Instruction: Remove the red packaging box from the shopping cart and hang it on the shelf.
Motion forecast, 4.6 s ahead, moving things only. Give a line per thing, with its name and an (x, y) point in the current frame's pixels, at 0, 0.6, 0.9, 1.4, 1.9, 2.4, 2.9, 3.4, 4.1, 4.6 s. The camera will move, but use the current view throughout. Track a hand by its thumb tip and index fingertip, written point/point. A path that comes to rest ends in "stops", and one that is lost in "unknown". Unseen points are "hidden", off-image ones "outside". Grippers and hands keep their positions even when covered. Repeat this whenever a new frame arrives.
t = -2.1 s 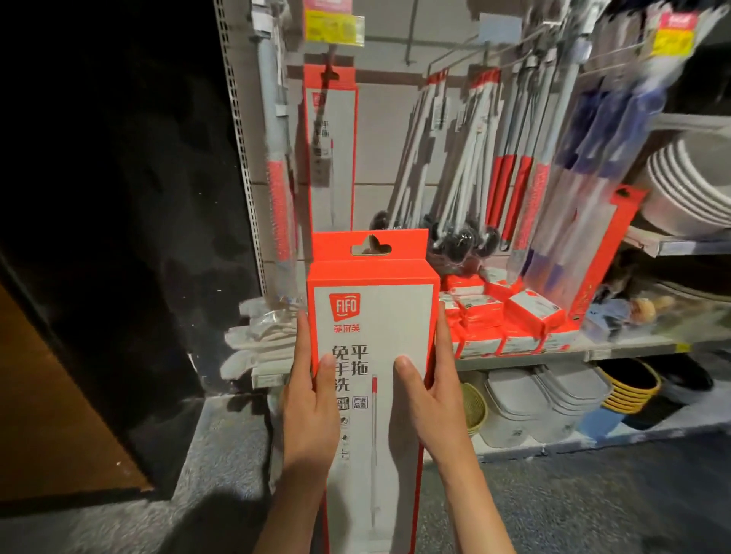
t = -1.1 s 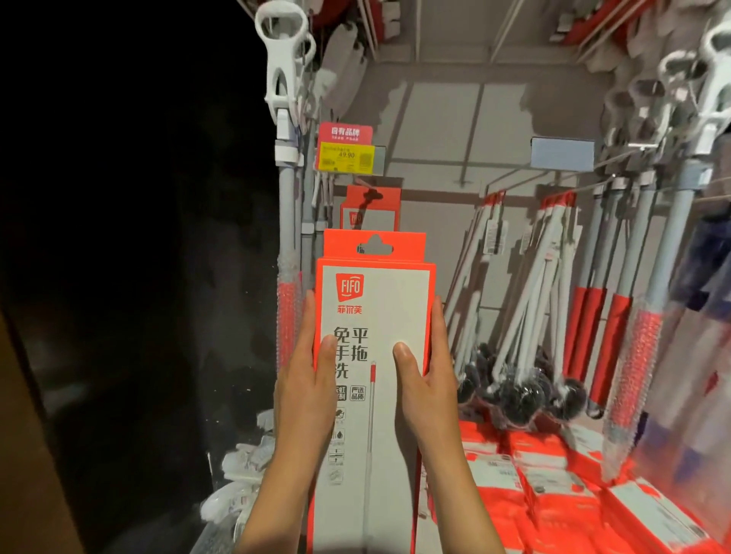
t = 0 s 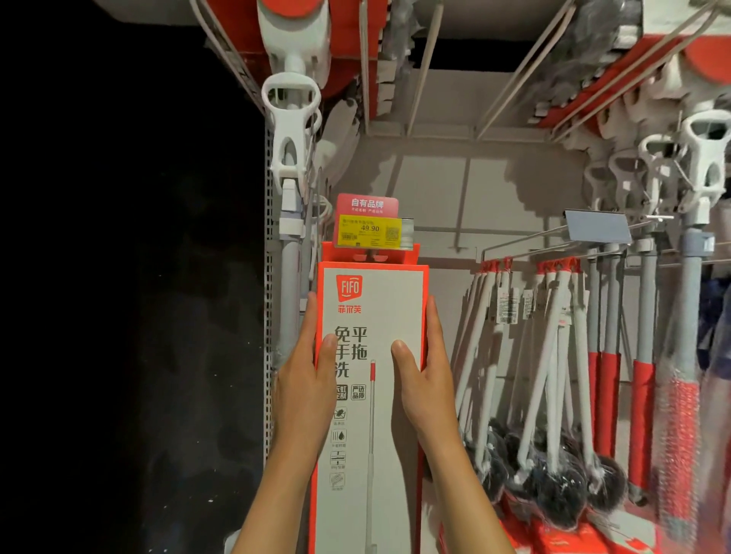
red and white mop box: (371, 417) (368, 401) (363, 406) (362, 394) (370, 375) (368, 369) (366, 372) (367, 373) (360, 370) (360, 370)
left hand: (343, 337)/(318, 296) (339, 329)/(315, 291) (338, 330)/(319, 295) (335, 313)/(323, 283) (336, 326)/(334, 315) (340, 318)/(329, 307) (340, 315)/(331, 305) (349, 332)/(351, 344) (348, 467)/(335, 404) outside/(251, 501)
right hand: (399, 342)/(426, 298) (399, 334)/(431, 291) (393, 337)/(420, 296) (390, 325)/(413, 290) (389, 316)/(408, 284) (387, 321)/(409, 292) (382, 324)/(404, 300) (385, 336)/(405, 308) (378, 457)/(397, 409) outside/(323, 488)

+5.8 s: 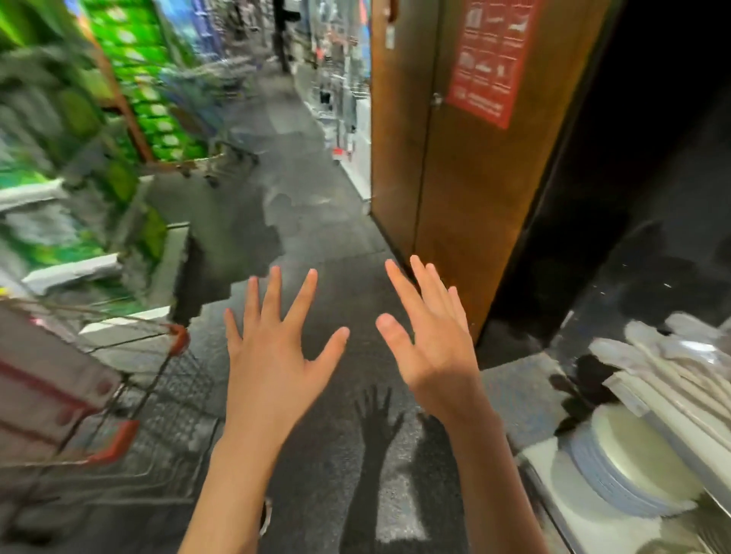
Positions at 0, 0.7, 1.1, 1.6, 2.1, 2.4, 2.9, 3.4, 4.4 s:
red and white mop box: (51, 366) (51, 366) (51, 366) (51, 366) (51, 366) (51, 366) (58, 351) (61, 353) (82, 313)
left hand: (344, 328)/(313, 268) outside outside outside outside outside outside outside outside
right hand: (381, 314)/(384, 259) outside outside outside outside outside outside outside outside

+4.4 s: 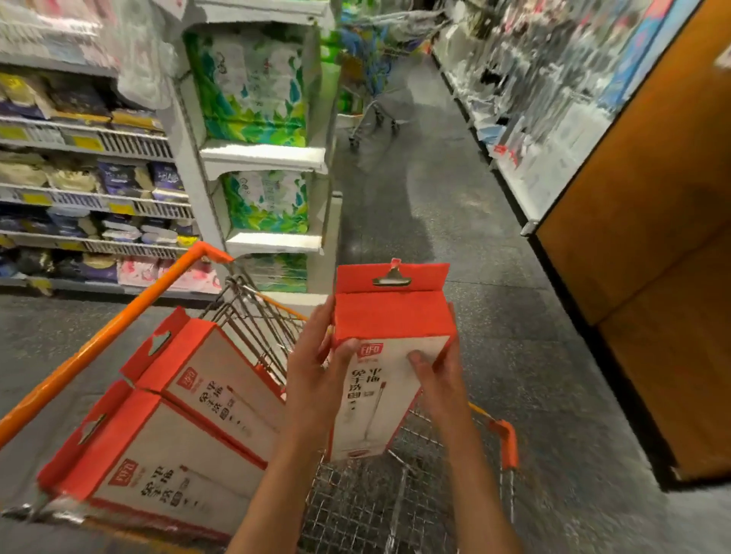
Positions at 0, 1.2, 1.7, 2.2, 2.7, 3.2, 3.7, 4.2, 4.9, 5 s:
red and white mop box: (383, 366) outside outside outside hidden hidden hidden hidden hidden hidden

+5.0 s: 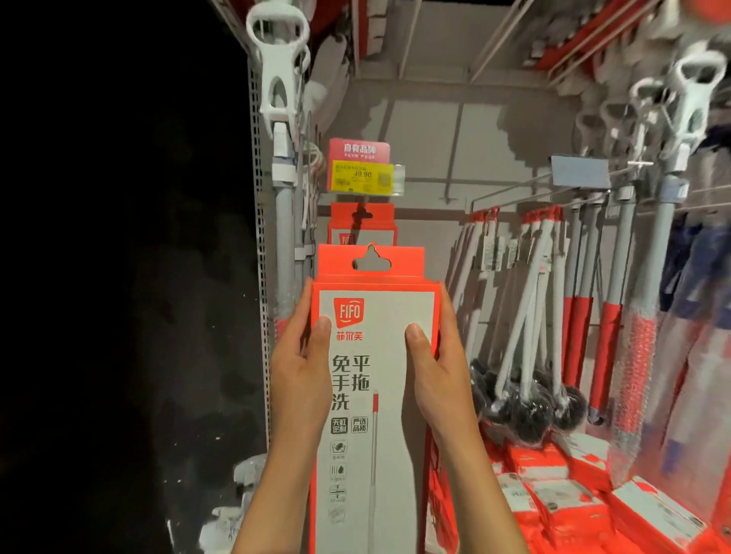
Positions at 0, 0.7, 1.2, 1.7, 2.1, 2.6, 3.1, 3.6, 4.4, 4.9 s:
red and white mop box: (373, 411) (364, 344) (364, 332) (368, 328) (367, 327) (364, 323) (365, 325) (363, 333) stops
left hand: (331, 317)/(319, 283) (325, 246)/(314, 216) (327, 239)/(316, 210) (336, 234)/(328, 209) (332, 242)/(339, 227) (329, 253)/(329, 230) (331, 251)/(336, 239) (344, 285)/(332, 260) (354, 313)/(336, 284) (358, 383)/(342, 340)
right hand: (413, 325)/(434, 282) (400, 258)/(417, 220) (399, 252)/(416, 216) (399, 245)/(414, 215) (395, 245)/(404, 221) (388, 249)/(400, 225) (387, 253)/(403, 227) (381, 288)/(403, 247) (375, 320)/(396, 283) (387, 376)/(395, 343)

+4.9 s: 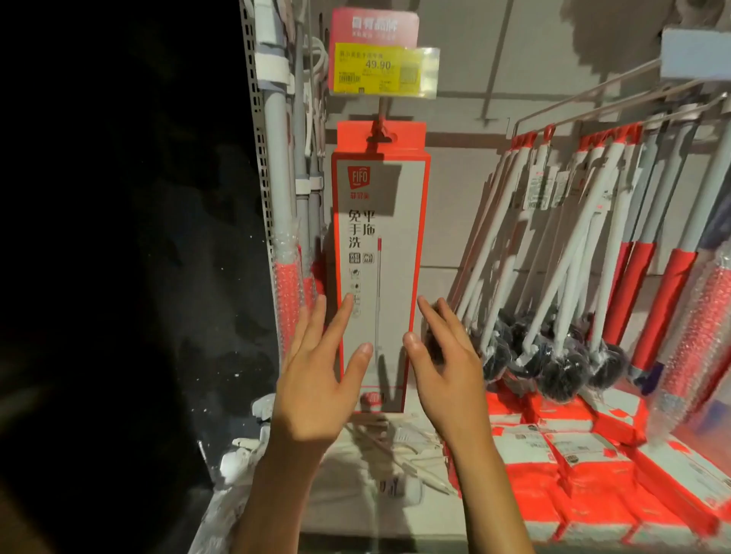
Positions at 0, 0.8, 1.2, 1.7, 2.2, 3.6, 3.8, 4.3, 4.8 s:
left hand: (369, 341)/(350, 289) outside unknown
right hand: (404, 334)/(416, 294) outside unknown

